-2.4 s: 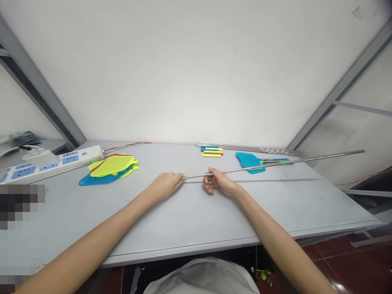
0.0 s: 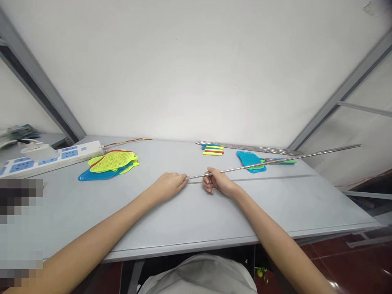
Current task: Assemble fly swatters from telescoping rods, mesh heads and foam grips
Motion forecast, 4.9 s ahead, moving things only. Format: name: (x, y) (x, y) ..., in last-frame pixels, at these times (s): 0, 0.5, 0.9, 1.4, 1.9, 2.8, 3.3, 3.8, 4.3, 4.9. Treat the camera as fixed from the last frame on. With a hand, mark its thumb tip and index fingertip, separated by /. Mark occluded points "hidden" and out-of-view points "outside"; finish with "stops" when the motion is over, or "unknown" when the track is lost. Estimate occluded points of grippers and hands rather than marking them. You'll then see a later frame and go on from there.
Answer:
left hand: (188, 181)/(183, 185) (189, 181)/(183, 185) (189, 180)/(182, 185) (190, 179)/(183, 185) (191, 177)/(183, 183) (193, 176)/(183, 183) (193, 176)/(183, 183) stops
right hand: (208, 168)/(209, 183) (208, 167)/(207, 183) (208, 167)/(206, 182) (208, 166)/(204, 178) (207, 167)/(203, 178) stops

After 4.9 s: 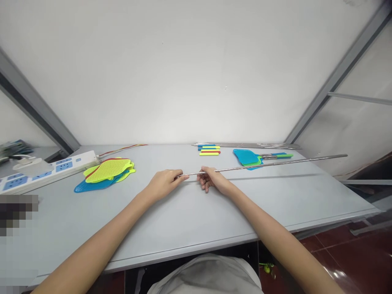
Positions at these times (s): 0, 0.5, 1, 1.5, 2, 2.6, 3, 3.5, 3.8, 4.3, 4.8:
right hand: (202, 167)/(198, 180) (203, 167)/(198, 179) (203, 167)/(203, 184) (202, 168)/(204, 186) (202, 168)/(202, 184) (201, 169)/(201, 185) (201, 171)/(202, 185) (200, 174)/(204, 186) (200, 174)/(204, 187) (200, 173)/(203, 188) (199, 176)/(201, 191)

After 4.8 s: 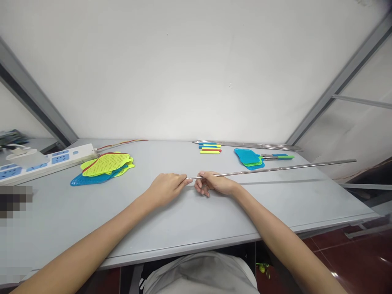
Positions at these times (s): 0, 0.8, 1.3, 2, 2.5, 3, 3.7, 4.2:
left hand: (190, 181)/(181, 189) (191, 181)/(181, 190) (192, 182)/(183, 191) (191, 183)/(184, 191) (192, 183)/(184, 192) (193, 183)/(186, 192) stops
right hand: (200, 173)/(202, 188) (199, 173)/(200, 190) (199, 174)/(199, 190) (198, 174)/(198, 191) (197, 175)/(198, 192) (197, 175)/(197, 194) (196, 176)/(199, 197) (195, 176)/(201, 198)

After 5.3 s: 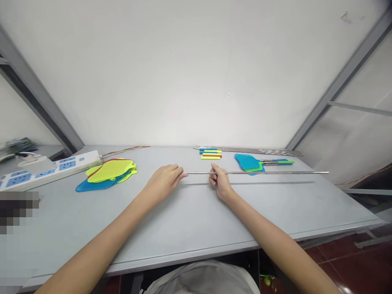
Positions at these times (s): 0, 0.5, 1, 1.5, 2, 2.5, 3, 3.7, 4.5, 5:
silver telescoping metal rod: (252, 172) (257, 170) (256, 172) (256, 172) (257, 173) (261, 167) (262, 175) (253, 171) (256, 176) (256, 177)
left hand: (187, 175)/(180, 181) (191, 183)/(184, 190) (191, 183)/(183, 193) (192, 184)/(184, 194) (192, 185)/(185, 194) (192, 184)/(186, 194) (181, 169)/(176, 178) (171, 168)/(172, 176) (172, 173)/(173, 178) (172, 174)/(174, 179)
right hand: (213, 164)/(218, 176) (210, 168)/(212, 185) (208, 170)/(208, 188) (207, 170)/(206, 189) (206, 171)/(205, 191) (204, 172)/(204, 189) (210, 165)/(209, 181) (216, 161)/(216, 178) (214, 164)/(212, 181) (213, 165)/(211, 182)

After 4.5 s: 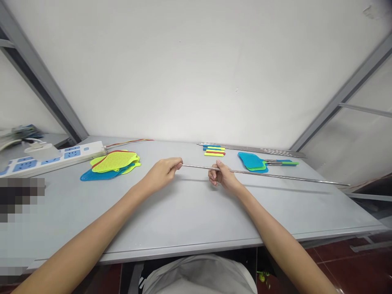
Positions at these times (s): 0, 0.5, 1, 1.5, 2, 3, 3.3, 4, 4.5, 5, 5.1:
silver telescoping metal rod: (262, 175) (262, 176) (266, 176) (274, 172) (270, 174) (270, 176) (272, 175) (269, 175) (264, 166) (277, 179) (277, 178)
left hand: (176, 167)/(177, 172) (176, 168)/(178, 173) (177, 169)/(179, 174) (185, 172)/(181, 176) (189, 175)/(184, 181) (189, 181)/(184, 187) (190, 182)/(185, 188) (184, 184)/(188, 190) (194, 184)/(191, 190) (197, 181)/(192, 187) (197, 179)/(190, 187)
right hand: (219, 160)/(216, 177) (218, 161)/(215, 178) (216, 162)/(213, 179) (213, 162)/(210, 178) (210, 165)/(207, 181) (208, 169)/(206, 187) (208, 169)/(205, 187) (207, 170)/(205, 189) (207, 169)/(205, 187) (202, 172)/(201, 188) (202, 171)/(201, 188)

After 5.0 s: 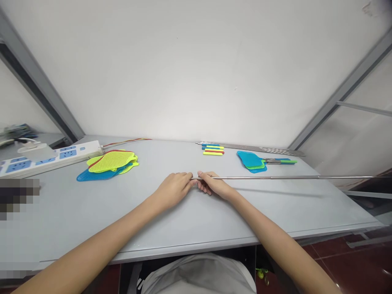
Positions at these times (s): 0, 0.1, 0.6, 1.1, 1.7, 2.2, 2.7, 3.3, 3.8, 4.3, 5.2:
silver telescoping metal rod: (276, 177) (276, 176) (268, 177) (273, 171) (280, 172) (274, 171) (272, 179) (273, 180) (266, 172) (266, 178) (266, 177)
left hand: (196, 181)/(190, 186) (196, 179)/(188, 186) (194, 176)/(182, 186) (194, 178)/(185, 190) (194, 179)/(185, 190) (191, 175)/(184, 182) (190, 179)/(185, 186) (192, 181)/(187, 188) (194, 179)/(188, 185) (195, 177)/(189, 182) (187, 167)/(182, 174)
right hand: (200, 171)/(200, 187) (200, 171)/(200, 188) (203, 169)/(200, 185) (201, 170)/(199, 186) (201, 171)/(200, 187) (205, 167)/(205, 181) (204, 170)/(205, 186) (204, 171)/(204, 188) (205, 168)/(203, 183) (204, 168)/(201, 183) (207, 165)/(206, 179)

